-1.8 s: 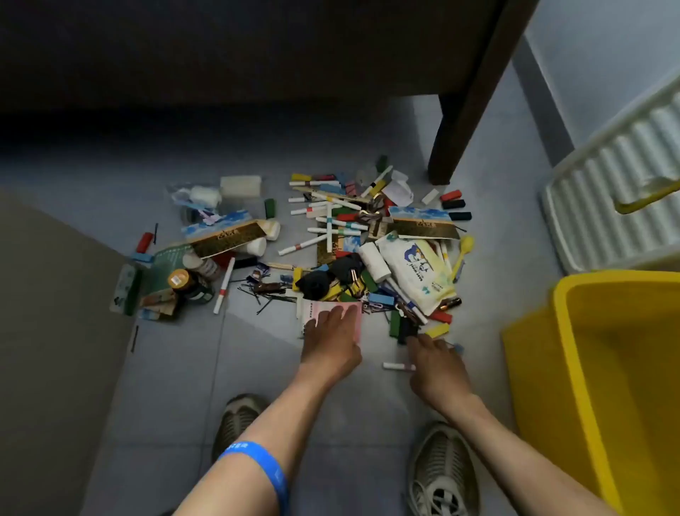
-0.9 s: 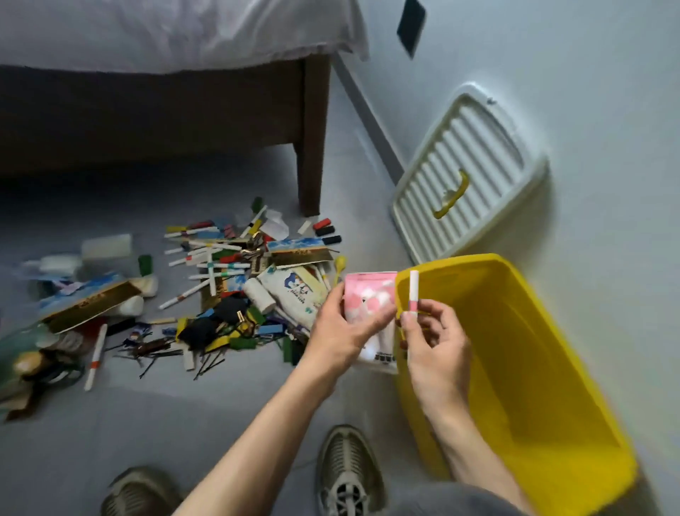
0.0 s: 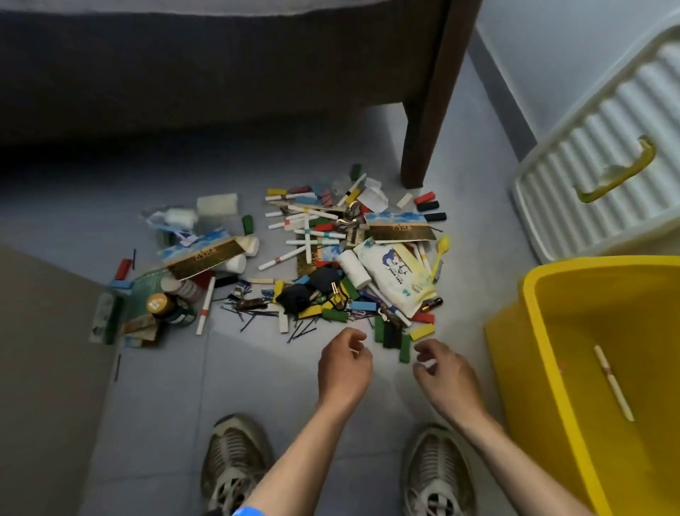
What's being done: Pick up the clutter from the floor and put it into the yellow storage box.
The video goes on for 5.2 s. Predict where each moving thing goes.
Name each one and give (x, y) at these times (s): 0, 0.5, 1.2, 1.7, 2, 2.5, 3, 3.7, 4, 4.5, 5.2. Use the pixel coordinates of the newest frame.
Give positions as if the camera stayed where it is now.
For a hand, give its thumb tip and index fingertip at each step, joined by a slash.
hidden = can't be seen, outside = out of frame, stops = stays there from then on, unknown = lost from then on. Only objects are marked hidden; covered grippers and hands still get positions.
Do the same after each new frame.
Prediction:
green block: (378, 329) (370, 340) (356, 359) (343, 358) (347, 360) (343, 361) (344, 362) (345, 356) hidden hidden hidden
green block: (405, 348) (403, 350) (372, 340) (349, 354) (354, 355) (352, 365) hidden hidden hidden hidden hidden
black block: (396, 335) (396, 335) (396, 335) (392, 332) (392, 329) (350, 348) (352, 356) (349, 344) (336, 344) (328, 342) (304, 347)
black block: (388, 334) (388, 334) (388, 334) (388, 334) (388, 334) (378, 332) (368, 331) (355, 339) (340, 336) (331, 339) (306, 346)
yellow block: (422, 332) (422, 332) (422, 332) (422, 332) (422, 332) (422, 332) (422, 332) (338, 339) (326, 342) (322, 340) (293, 355)
light blue block: (363, 305) (363, 305) (363, 305) (363, 305) (363, 305) (363, 305) hidden hidden hidden (355, 327) (296, 358)
green block: (335, 315) (335, 315) (335, 315) (335, 315) (335, 315) (335, 315) (335, 315) (335, 315) (335, 315) (331, 319) (325, 326)
left hand: (363, 346)/(366, 332) (381, 338)/(378, 326) (354, 341)/(366, 338) (332, 328)/(353, 332) (345, 334)/(359, 337) (341, 335)/(355, 334) (343, 336)/(358, 335) (338, 321)/(352, 322) (325, 325)/(336, 316) (312, 328)/(325, 322) (295, 332)/(304, 327)
right hand: (413, 361)/(413, 342) (397, 359)/(402, 338) (375, 344)/(379, 349) (367, 347)/(384, 360) (383, 332)/(396, 343) (363, 338)/(367, 333) (366, 332)/(363, 326) (363, 321)/(362, 307) (380, 304)/(364, 283) (367, 329)/(361, 316) (326, 331)/(332, 323)

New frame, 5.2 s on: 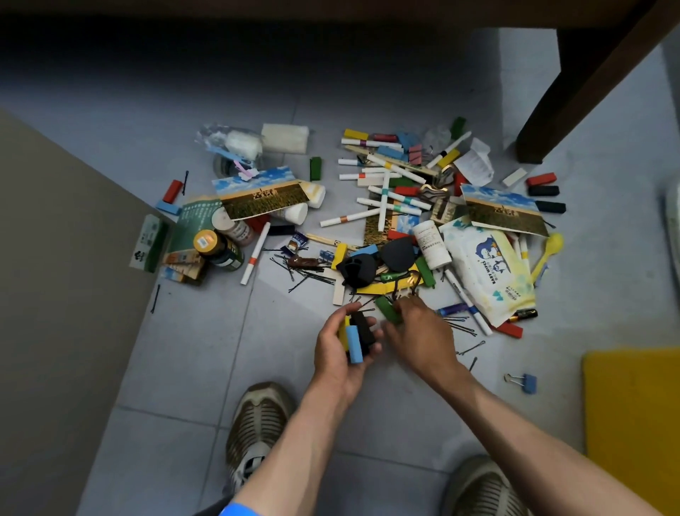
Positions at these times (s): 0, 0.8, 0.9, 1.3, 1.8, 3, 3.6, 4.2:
yellow block: (345, 334) (357, 320) (355, 321) (366, 303) (337, 309) hidden hidden hidden
light blue block: (354, 344) (366, 334) (365, 334) (378, 331) (351, 336) (359, 337) stops
green block: (388, 310) (373, 320) (371, 321) (383, 317) (355, 321) (365, 326) stops
green block: (425, 272) (422, 269) (425, 271) (368, 327) (340, 332) (353, 340) stops
yellow block: (372, 288) (372, 288) (372, 288) (372, 288) (363, 289) (441, 369) stops
yellow block: hidden hidden hidden hidden hidden hidden (400, 302) (350, 320)
yellow block: hidden hidden hidden hidden (409, 265) (403, 271) (427, 291) (412, 299)
left hand: (356, 311)/(368, 309) (366, 297)/(380, 295) (365, 297)/(379, 295) (364, 287)/(386, 291) (334, 294)/(360, 293) (365, 301)/(369, 300) (364, 303)/(370, 300) (352, 298)/(371, 302)
right hand: (389, 317)/(397, 308) (425, 285)/(426, 268) (425, 282)/(429, 271) (401, 297)/(398, 302) (380, 293)/(379, 281) (401, 278)/(409, 264) (413, 301)/(415, 288) (389, 295)/(394, 304)

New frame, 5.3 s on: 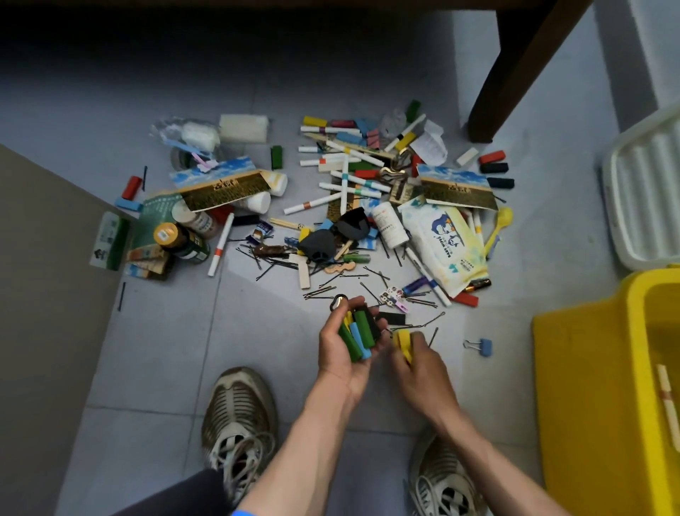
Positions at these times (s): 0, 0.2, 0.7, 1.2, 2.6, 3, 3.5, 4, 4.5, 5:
light blue block: (359, 339) (400, 313) outside hidden hidden hidden hidden hidden hidden hidden
green block: (364, 328) (404, 300) outside hidden hidden hidden hidden hidden hidden hidden
green block: (350, 344) (388, 317) outside hidden hidden hidden hidden hidden hidden hidden
yellow block: (405, 345) (533, 308) hidden hidden hidden hidden hidden hidden hidden hidden
yellow block: (348, 319) (382, 289) outside hidden hidden hidden hidden hidden hidden hidden
yellow block: (446, 288) (466, 291) outside hidden hidden hidden hidden hidden hidden hidden
black block: (391, 318) (391, 318) (391, 318) (391, 318) (397, 315) (358, 331) (336, 328) (352, 327) (396, 316) (396, 320)
red block: (465, 300) (465, 300) (465, 300) (465, 300) (465, 300) (465, 300) (465, 300) (465, 300) (463, 296) (458, 312)
dark gold-rimmed hair clip: (339, 302) (339, 302) (339, 302) (339, 302) (355, 337) hidden hidden hidden hidden hidden
brown hair clip: (368, 321) (368, 321) (368, 321) (368, 321) (368, 321) hidden hidden hidden (385, 327) (385, 328)
left hand: (357, 299)/(369, 300) (397, 269)/(408, 266) outside outside (351, 321)/(361, 308) (362, 305)/(371, 305) (338, 305)/(342, 303) (357, 299)/(363, 296) (401, 304)/(399, 293) (394, 293)/(402, 298)
right hand: (399, 335)/(401, 345) (459, 296)/(439, 298) outside outside (391, 307)/(399, 303) (371, 320)/(367, 314) (376, 319)/(382, 315) (375, 309)/(382, 310) (456, 305)/(465, 292) (448, 310)/(455, 308)

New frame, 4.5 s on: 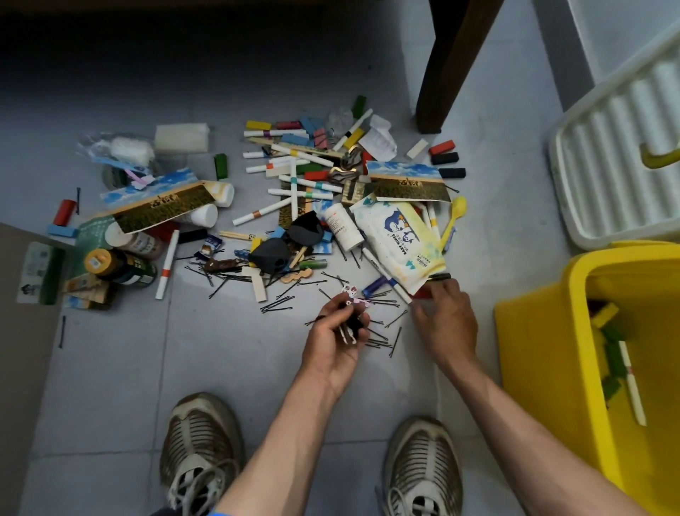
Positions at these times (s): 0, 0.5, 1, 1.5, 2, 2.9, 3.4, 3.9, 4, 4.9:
black block: (354, 321) (355, 325) (326, 317) hidden hidden hidden hidden hidden hidden hidden
red block: (423, 291) (418, 309) (315, 327) (320, 309) hidden hidden hidden hidden hidden hidden
blue binder clip: (446, 341) (446, 341) (446, 341) (446, 341) (441, 346) (267, 315) (273, 310) hidden hidden hidden
pink patterned hair clip: (355, 297) (355, 297) (347, 300) (334, 321) (349, 339) (272, 336) (278, 331) (291, 321) (287, 322) (257, 332)
dark blue hair clip: (374, 286) (374, 286) (367, 298) (361, 310) (354, 323) (271, 324) (277, 321) (287, 313) (284, 314) hidden
wavy beige hair clip: (296, 276) (296, 276) (296, 276) (296, 276) (296, 276) (304, 275) (308, 274) (281, 301) (281, 310) (260, 309)
green hair clip: (312, 264) (312, 264) (312, 264) (312, 264) (312, 264) (312, 264) (312, 264) (294, 271) (289, 273) (248, 289)
left hand: (357, 309)/(355, 297) (348, 298)/(359, 302) (324, 300)/(330, 294) (322, 284)/(340, 290) (356, 305)/(357, 301) (262, 297)/(267, 296) (266, 293)/(274, 291) (273, 278)/(288, 281) (277, 281)/(283, 283) (255, 291)/(256, 282)
right hand: (417, 302)/(425, 288) (408, 308)/(416, 305) (357, 309)/(352, 291) (335, 329)/(334, 307) (434, 353)/(436, 337) (301, 275)/(304, 262) (318, 282)/(316, 281) (287, 304)/(286, 300) (291, 296)/(288, 298) (270, 270)/(257, 263)

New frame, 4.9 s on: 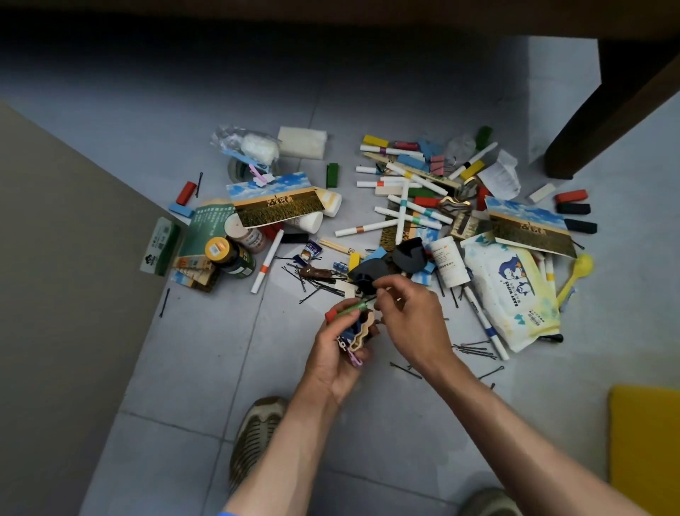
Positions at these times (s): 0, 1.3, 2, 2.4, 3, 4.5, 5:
green hair clip: (351, 309) (320, 307) (320, 309) (323, 311) (311, 305) outside hidden
cream block: hidden (336, 336) (334, 337) (337, 338) (327, 334) outside hidden
cream block: hidden hidden hidden (411, 283) hidden outside hidden
light blue block: (374, 255) hidden hidden (393, 310) hidden outside hidden
yellow block: (354, 261) (353, 257) (381, 273) (401, 285) hidden outside hidden
black sunglasses: (390, 265) (408, 248) (417, 248) stops
left hand: (360, 313)/(359, 303) (338, 300)/(347, 309) (332, 300)/(343, 309) (337, 301)/(346, 309) (324, 297)/(334, 305) outside outside
right hand: (378, 294)/(365, 285) (345, 293)/(342, 259) (375, 286)/(368, 274) (407, 286)/(392, 272) (375, 259)/(382, 254) outside outside

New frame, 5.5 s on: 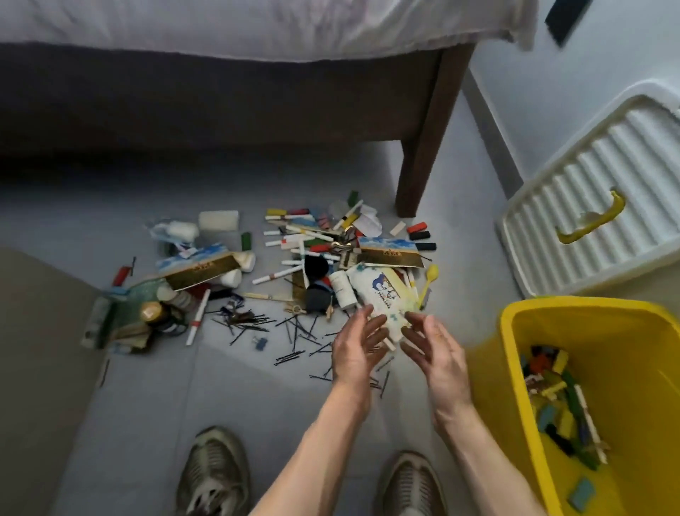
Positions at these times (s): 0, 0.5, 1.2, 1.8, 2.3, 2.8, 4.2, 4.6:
bunch of black bobby pins: (313, 351) (341, 367) (323, 366) (332, 375) (333, 375) (332, 388) (331, 385) (325, 386)
left hand: (363, 310)/(378, 306) (302, 374)/(301, 354) (251, 347)/(248, 336) (302, 353)/(301, 330) (305, 369)/(300, 344) (322, 399)/(319, 360) (301, 366)/(314, 335) (299, 376)/(295, 347)
right hand: (425, 318)/(405, 312) (344, 386)/(349, 366) (329, 344)/(332, 327) (340, 359)/(338, 341) (367, 357)/(368, 340) (340, 387)/(329, 367) (340, 348)/(341, 324) (325, 332)/(333, 318)

